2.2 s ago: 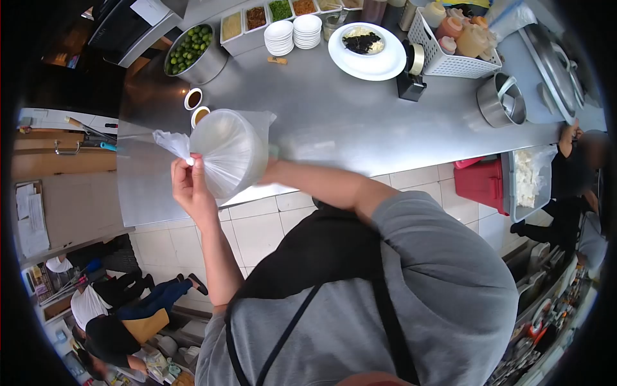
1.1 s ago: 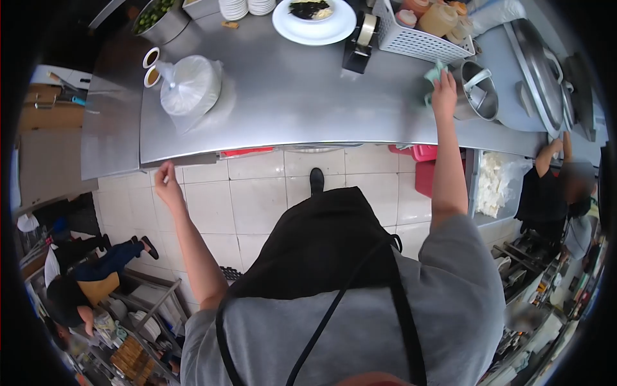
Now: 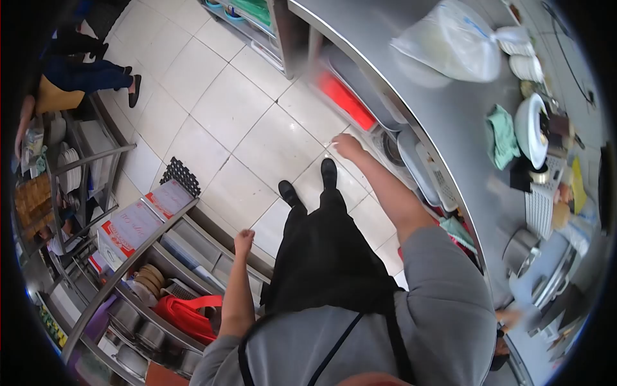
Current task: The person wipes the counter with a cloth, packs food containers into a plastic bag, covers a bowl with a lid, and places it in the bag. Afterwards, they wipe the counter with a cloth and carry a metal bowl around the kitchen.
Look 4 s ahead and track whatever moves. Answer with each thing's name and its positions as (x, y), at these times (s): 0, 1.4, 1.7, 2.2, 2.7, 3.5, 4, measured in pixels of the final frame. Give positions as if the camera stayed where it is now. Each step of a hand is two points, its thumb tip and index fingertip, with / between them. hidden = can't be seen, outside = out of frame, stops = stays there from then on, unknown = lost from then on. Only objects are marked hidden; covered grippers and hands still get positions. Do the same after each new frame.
red plastic carrier bag: hidden (251, 217) (234, 301) (245, 329) (228, 243) (469, 220) (257, 277)
left hand: (252, 232)/(253, 233) (213, 229)/(221, 218) (181, 279)/(185, 268) (59, 235)/(66, 188) (123, 173)/(120, 144) (125, 193)/(123, 197) (205, 246)/(193, 214)
right hand: (337, 144)/(335, 141) (307, 218)/(305, 202) (250, 328)/(261, 288) (376, 373)/(349, 371) (293, 304)/(289, 271) (495, 241)/(506, 237) (417, 337)/(420, 332)

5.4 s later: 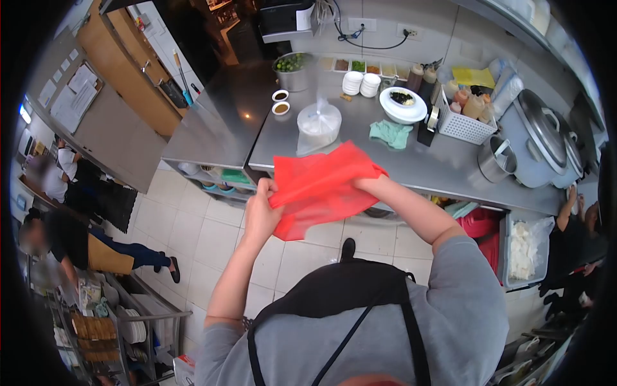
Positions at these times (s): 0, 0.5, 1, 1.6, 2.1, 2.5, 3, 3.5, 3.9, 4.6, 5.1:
lidded food container in knotted clear bag: (319, 124) (319, 124) (319, 124) (322, 120) (364, 52) (310, 99) (334, 136) (312, 112) (305, 111) stops
red plastic carrier bag: (321, 189) (338, 129) (263, 164) (262, 97) (328, 125) (353, 155) (330, 122) (306, 119) (306, 114) (297, 117) (296, 122)
white printed order slip: hidden hidden hidden hidden hidden hidden hidden hidden hidden outside (328, 49)
left hand: (279, 202)/(274, 189) (280, 126)/(286, 115) (231, 150)/(241, 136) (237, 72)/(246, 62) (303, 98)/(307, 88) (310, 117)/(308, 102) (311, 103)/(318, 83) (276, 104)/(282, 96) (283, 102)/(277, 86) (296, 137)/(295, 128) (317, 63)/(319, 58)
right hand: (324, 174)/(315, 167) (366, 108)/(358, 103) (325, 113)/(329, 111) (326, 112)/(331, 107) (372, 43)/(378, 39) (335, 83)/(335, 81) (339, 120)/(342, 119) (319, 107)/(314, 104) (313, 105)/(310, 103) (313, 64)/(315, 56) (341, 59)/(339, 58)

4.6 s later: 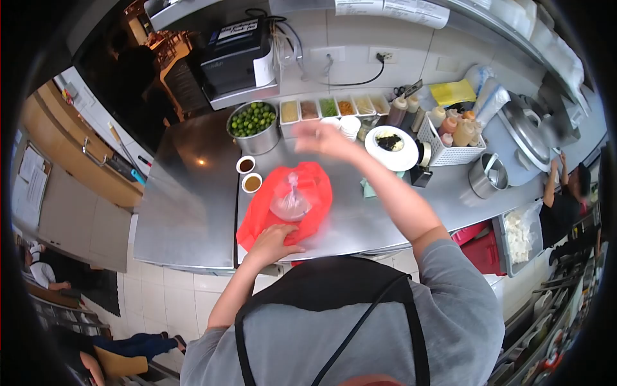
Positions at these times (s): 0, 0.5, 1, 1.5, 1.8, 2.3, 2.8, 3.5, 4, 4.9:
white printed order slip: (359, 7) (322, 129) (330, 187) (334, 196) (333, 199) (319, 210) (305, 221) stops
left hand: (300, 249)/(293, 233) (314, 160)/(310, 143) (326, 188)/(327, 182) (323, 191)/(328, 186) (321, 194)/(328, 189) (311, 211)/(318, 201) (244, 212)/(248, 200) (198, 257)/(207, 253) (161, 270)/(163, 271) (138, 273)/(142, 271)
right hand: (300, 149)/(297, 132) (343, 142)/(337, 138) (428, 166)/(430, 168) (427, 185)/(424, 186) (408, 187)/(406, 189) (322, 192)/(324, 168) (300, 208)/(299, 204) (281, 197)/(274, 182) (186, 264)/(176, 255) (160, 284)/(157, 277)

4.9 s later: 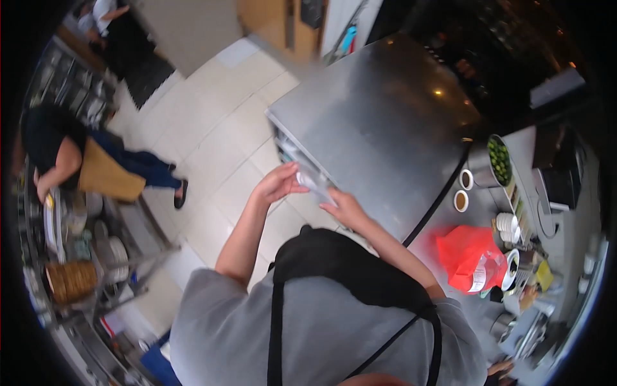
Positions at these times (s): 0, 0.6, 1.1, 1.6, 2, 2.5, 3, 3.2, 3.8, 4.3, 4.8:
clear plastic cutlery packet: (315, 187) (367, 200) (369, 203) (451, 247) (487, 304) (510, 312) (513, 297) (492, 266) (465, 225) hidden hidden
clear plastic cutlery packet: hidden (283, 141) (246, 136) (450, 238) hidden hidden hidden hidden hidden hidden hidden
left hand: (296, 164)/(306, 167) (275, 141)/(279, 137) (217, 136)/(220, 134) (442, 220)/(445, 221) (483, 305)/(494, 291) (477, 295)/(496, 285) (479, 254)/(482, 252) (489, 242)/(491, 239) (488, 237)/(491, 236) (488, 247)/(490, 247) (482, 265)/(483, 265)
right hand: (323, 209)/(322, 194) (373, 214)/(374, 208) (376, 218)/(377, 209) (444, 269)/(448, 260) (479, 314)/(502, 300) (502, 315)/(509, 309) (513, 300)/(518, 293) (494, 268)/(498, 261) (471, 229)/(471, 224) (462, 239)/(463, 227) (499, 281)/(498, 281)

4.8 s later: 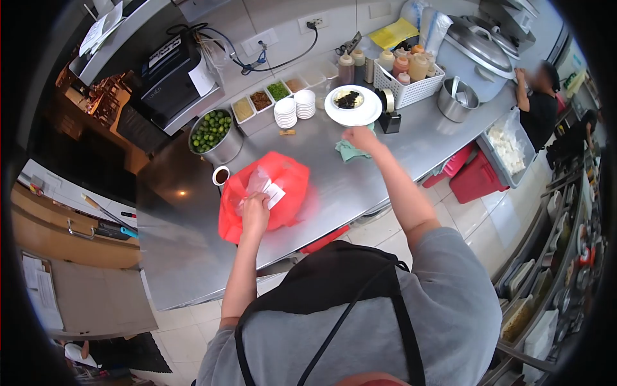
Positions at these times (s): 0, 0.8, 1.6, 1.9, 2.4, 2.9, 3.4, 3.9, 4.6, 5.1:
lidded food container in knotted clear bag: (257, 185) (260, 194) (200, 262) (169, 282) (145, 277) (137, 274) (137, 274) hidden hidden hidden
green cleaning cloth: (352, 147) (345, 188) (392, 156) (286, 172) (255, 224) (198, 194) (205, 286) (261, 236) (418, 145) (315, 182)
red plastic carrier bag: (265, 198) (263, 202) (213, 266) (178, 280) (157, 278) stops
white printed order slip: (274, 195) (279, 207) (215, 269) (179, 284) (152, 276) (146, 272) stops
left hand: (265, 201)/(266, 199) (256, 198)/(251, 196) (201, 273)/(201, 268) (171, 286)/(170, 282) (150, 282)/(151, 280) (158, 320)/(157, 317) (172, 290)/(171, 287) (228, 238)/(228, 232) (244, 193)/(242, 191) (201, 177)/(201, 178)
right hand: (345, 135)/(347, 136) (336, 187)/(339, 170) (378, 153)/(395, 141) (272, 176)/(278, 159) (249, 238)/(245, 219) (187, 196)/(189, 181) (213, 298)/(198, 295) (270, 254)/(259, 240) (406, 144)/(416, 135) (320, 200)/(313, 188)

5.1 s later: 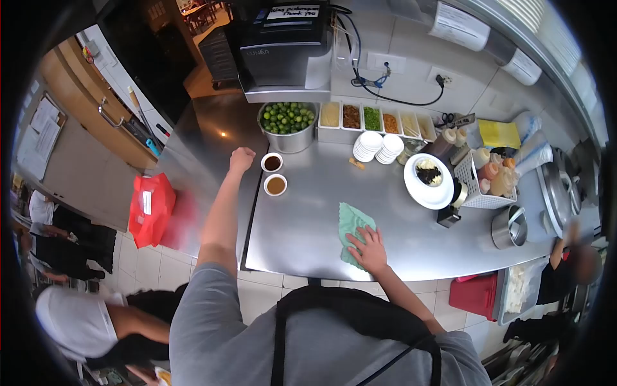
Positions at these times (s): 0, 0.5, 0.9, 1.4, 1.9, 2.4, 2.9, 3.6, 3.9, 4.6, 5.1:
green cleaning cloth: (356, 233) (365, 209) (375, 196) (385, 191) (470, 259) (448, 219) (482, 278) (400, 234) (398, 208) (398, 208) hidden
wooden clothespin: hidden hidden hidden (331, 185) (347, 165) (347, 165) (347, 165) (347, 165) (347, 165) hidden hidden
left hand: (253, 154)/(252, 154) (265, 129)/(265, 124) (256, 136)/(257, 137) (329, 192)/(331, 188) (379, 216)/(379, 211) (375, 233)/(375, 232) (375, 239)/(375, 238) (413, 241)/(421, 236) (424, 268)/(433, 256) (379, 325)/(381, 323) (394, 365)/(395, 360)
right hand: (349, 252)/(350, 236) (357, 214)/(364, 198) (365, 200)/(373, 185) (384, 197)/(395, 186) (473, 259)/(480, 256) (445, 219)/(450, 213) (481, 283)/(481, 283) (398, 360)/(407, 359) (378, 380)/(386, 381) outside outside

